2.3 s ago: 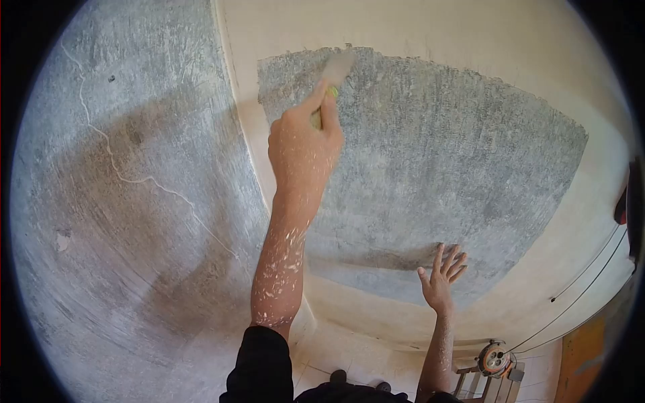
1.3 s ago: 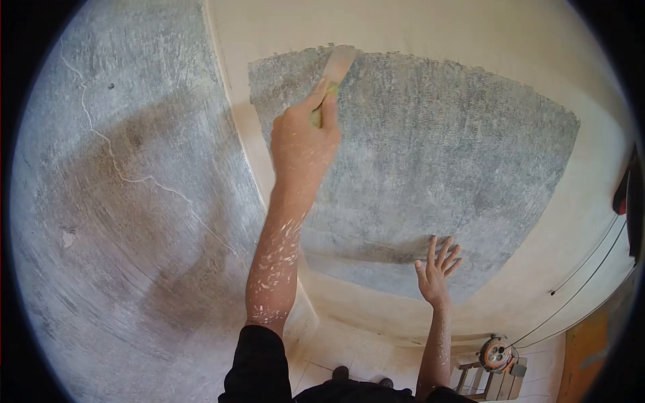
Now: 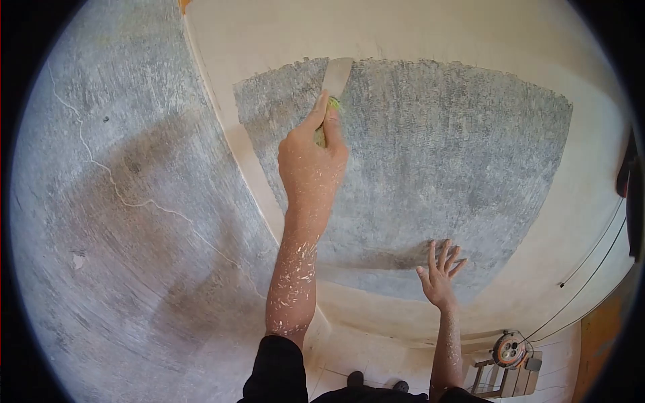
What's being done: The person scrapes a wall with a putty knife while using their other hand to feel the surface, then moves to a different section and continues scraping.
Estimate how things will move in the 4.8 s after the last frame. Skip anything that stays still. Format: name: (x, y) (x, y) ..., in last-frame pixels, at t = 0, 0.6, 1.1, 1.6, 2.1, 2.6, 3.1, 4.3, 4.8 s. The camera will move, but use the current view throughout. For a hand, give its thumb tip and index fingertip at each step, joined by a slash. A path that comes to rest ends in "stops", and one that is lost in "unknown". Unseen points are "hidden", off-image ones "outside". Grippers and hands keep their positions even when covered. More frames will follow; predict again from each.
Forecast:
putty knife with green handle: (332, 99) (326, 97) (329, 102) (332, 94) (322, 98) (309, 100) (286, 98) (357, 111) (356, 92)
left hand: (332, 115)/(323, 101) (326, 111)/(317, 96) (331, 113)/(322, 100) (335, 112)/(325, 95) (325, 114)/(315, 99) (319, 110)/(309, 100) (290, 111)/(282, 99) (356, 121)/(343, 104) (361, 109)/(350, 93)

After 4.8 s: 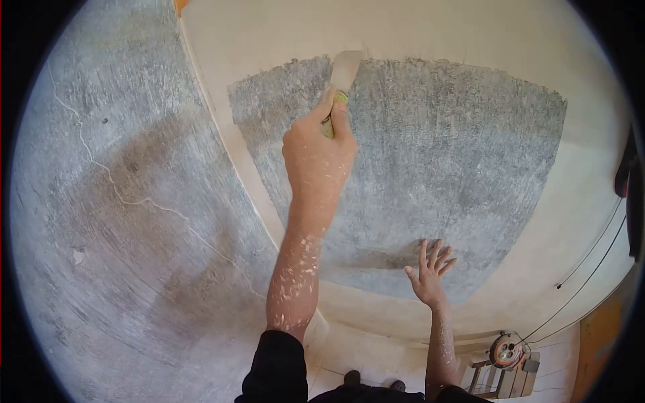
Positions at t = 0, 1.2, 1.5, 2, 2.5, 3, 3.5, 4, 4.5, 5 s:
putty knife with green handle: (339, 93) (323, 110) (326, 107) (325, 95) (319, 91) (308, 103) (291, 99) (240, 106) (345, 107) (357, 100)
left hand: (343, 109)/(334, 94) (324, 121)/(316, 106) (330, 119)/(321, 107) (330, 111)/(322, 99) (322, 107)/(316, 93) (311, 117)/(303, 101) (292, 111)/(283, 96) (239, 116)/(236, 101) (343, 126)/(338, 103) (360, 117)/(349, 101)

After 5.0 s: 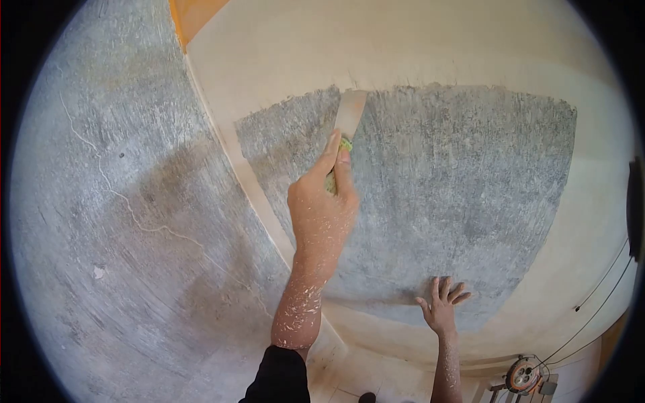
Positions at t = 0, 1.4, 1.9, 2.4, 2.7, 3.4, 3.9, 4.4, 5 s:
putty knife with green handle: (343, 140) (336, 133) (337, 153) (371, 138) (383, 159) (376, 124) (376, 144) (364, 153) (355, 149)
left hand: (345, 158)/(336, 140) (339, 148)/(330, 134) (339, 159)/(331, 141) (377, 162)/(368, 140) (386, 168)/(375, 146) (387, 133)/(370, 118) (376, 143)/(363, 131) (368, 167)/(353, 149) (353, 151)/(343, 134)

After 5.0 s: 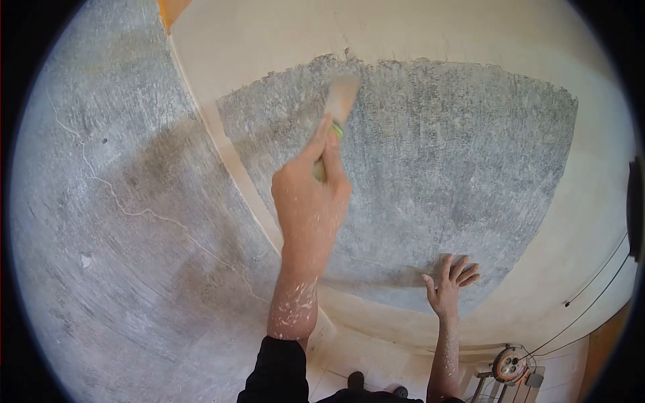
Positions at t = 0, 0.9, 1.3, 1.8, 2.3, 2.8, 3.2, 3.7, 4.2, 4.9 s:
putty knife with green handle: (334, 125) (327, 108) (350, 154) (370, 216) (379, 141) (367, 123) (354, 122) (369, 126) (372, 129) (374, 123)
left hand: (330, 127)/(321, 109) (328, 126)/(318, 110) (359, 186)/(337, 156) (373, 236)/(373, 237) (304, 235)/(311, 238) (292, 228)/(302, 236) (293, 227)/(303, 236) (288, 224)/(302, 242) (288, 223)/(302, 240) (304, 235)/(315, 249)
right hand: (424, 277)/(449, 255) (425, 280)/(448, 257) (425, 281)/(449, 258) (362, 256)/(379, 227) (380, 174)/(378, 134) (367, 144)/(377, 116) (348, 139)/(365, 117) (362, 139)/(383, 124) (366, 141)/(388, 131) (364, 133)/(390, 123)

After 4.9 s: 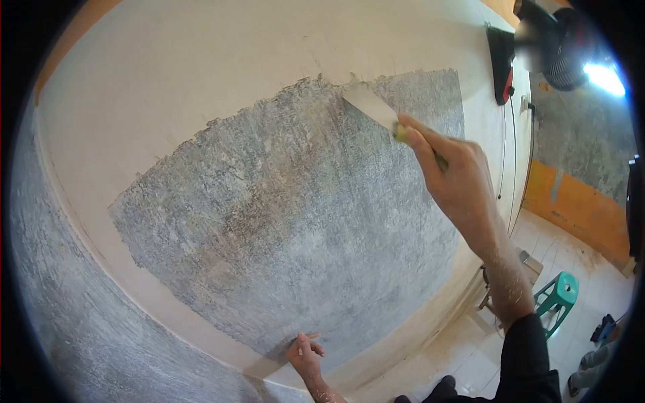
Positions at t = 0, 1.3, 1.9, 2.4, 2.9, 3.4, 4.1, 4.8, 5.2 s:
putty knife with green handle: (401, 129) (392, 112) (399, 118) (392, 132) (386, 144) (385, 144) (371, 134) (367, 118) (377, 113)
right hand: (412, 134)/(406, 127) (404, 119)/(402, 114) (413, 118)/(408, 117) (404, 137)/(400, 128) (395, 145)/(391, 132) (392, 146)/(390, 134) (378, 150)/(378, 132) (379, 132)/(377, 120) (390, 130)/(384, 125)

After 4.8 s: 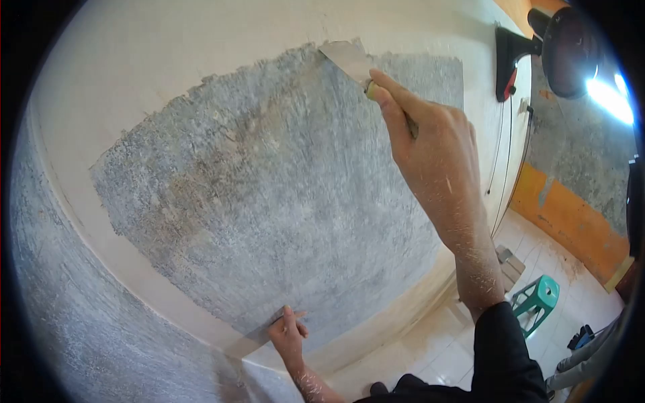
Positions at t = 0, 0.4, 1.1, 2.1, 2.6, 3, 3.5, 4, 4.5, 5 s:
putty knife with green handle: (373, 86) (383, 83) (380, 90) (377, 85) (365, 99) (386, 94) (385, 89) (412, 112) (419, 105) (415, 100)
right hand: (386, 100)/(383, 90) (397, 100)/(389, 97) (390, 99)/(386, 86) (386, 95)/(381, 82) (375, 108)/(371, 96) (401, 102)/(395, 97) (397, 101)/(390, 93) (423, 123)/(417, 114) (431, 116)/(423, 110) (427, 108)/(418, 96)

